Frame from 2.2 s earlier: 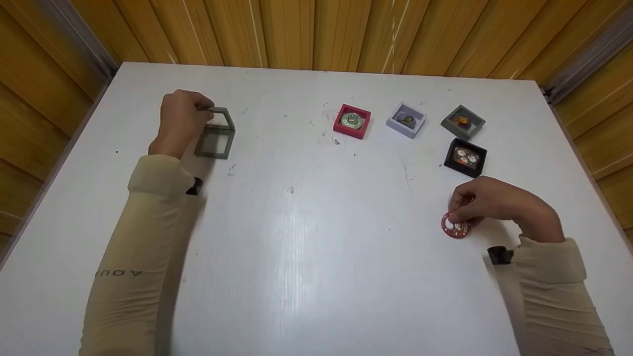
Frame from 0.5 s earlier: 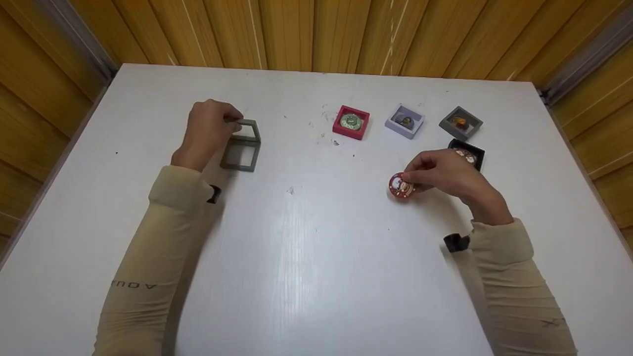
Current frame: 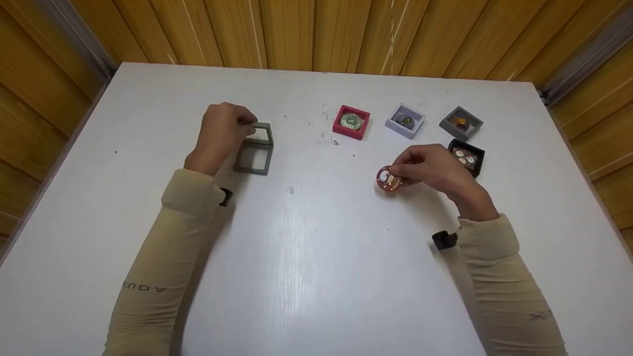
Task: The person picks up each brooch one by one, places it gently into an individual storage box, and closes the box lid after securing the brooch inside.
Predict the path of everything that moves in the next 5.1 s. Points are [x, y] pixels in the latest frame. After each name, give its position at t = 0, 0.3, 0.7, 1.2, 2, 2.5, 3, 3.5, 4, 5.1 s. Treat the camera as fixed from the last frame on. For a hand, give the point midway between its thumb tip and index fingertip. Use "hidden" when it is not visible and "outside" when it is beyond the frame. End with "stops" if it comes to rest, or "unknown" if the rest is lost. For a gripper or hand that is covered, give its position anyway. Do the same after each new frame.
olive-green hinged display box: [254, 152] [265, 154] [278, 156] [290, 158] [310, 162] [320, 164] [326, 165] [330, 166] [333, 167] [336, 169]
round red and white brooch: [389, 179] [381, 175] [372, 173] [362, 171] [349, 170] [344, 170] [338, 169] [335, 170] stops
left hand: [260, 128] [271, 131] [283, 132] [296, 135] [318, 138] [329, 140] [335, 140] [339, 142] [340, 143] [343, 145]
right hand: [398, 174] [390, 170] [381, 168] [371, 167] [359, 165] [354, 165] [349, 162] [345, 162] [344, 161] [346, 166]

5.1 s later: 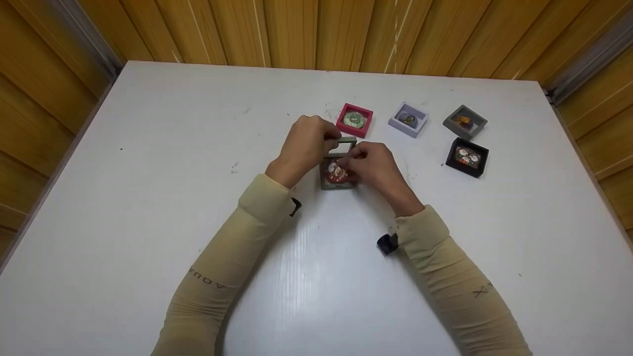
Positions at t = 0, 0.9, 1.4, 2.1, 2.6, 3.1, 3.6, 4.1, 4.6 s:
left hand: [346, 143] [345, 143] [345, 143] [346, 144] [347, 145] [345, 155] [344, 164] [343, 172] [341, 177]
right hand: [348, 164] [351, 166] [356, 166] [359, 173] stops

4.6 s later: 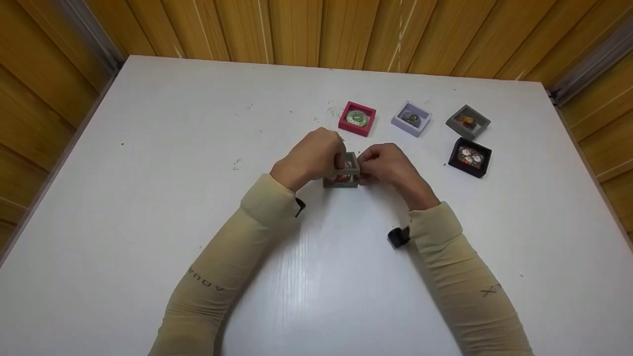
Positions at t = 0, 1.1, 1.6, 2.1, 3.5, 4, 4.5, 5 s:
left hand: [344, 175] [340, 157] [327, 161] [327, 160] [328, 166] stops

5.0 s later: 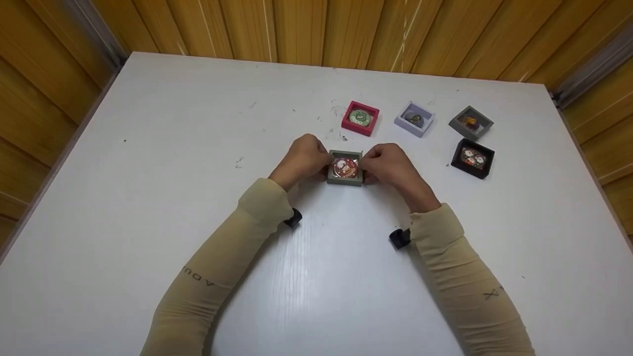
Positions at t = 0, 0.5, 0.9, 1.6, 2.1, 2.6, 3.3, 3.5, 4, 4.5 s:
olive-green hinged display box: [345, 167] [349, 167] [354, 165] [374, 159] [391, 155] [400, 155] stops
round red and white brooch: [345, 168] [348, 167] [354, 165] [373, 159] [390, 155] [400, 155] stops
left hand: [335, 165] [340, 164] [345, 163] [368, 160] [384, 156] [394, 155] stops
right hand: [367, 168] [371, 167] [375, 164] [393, 159] [410, 157] [418, 158] stops

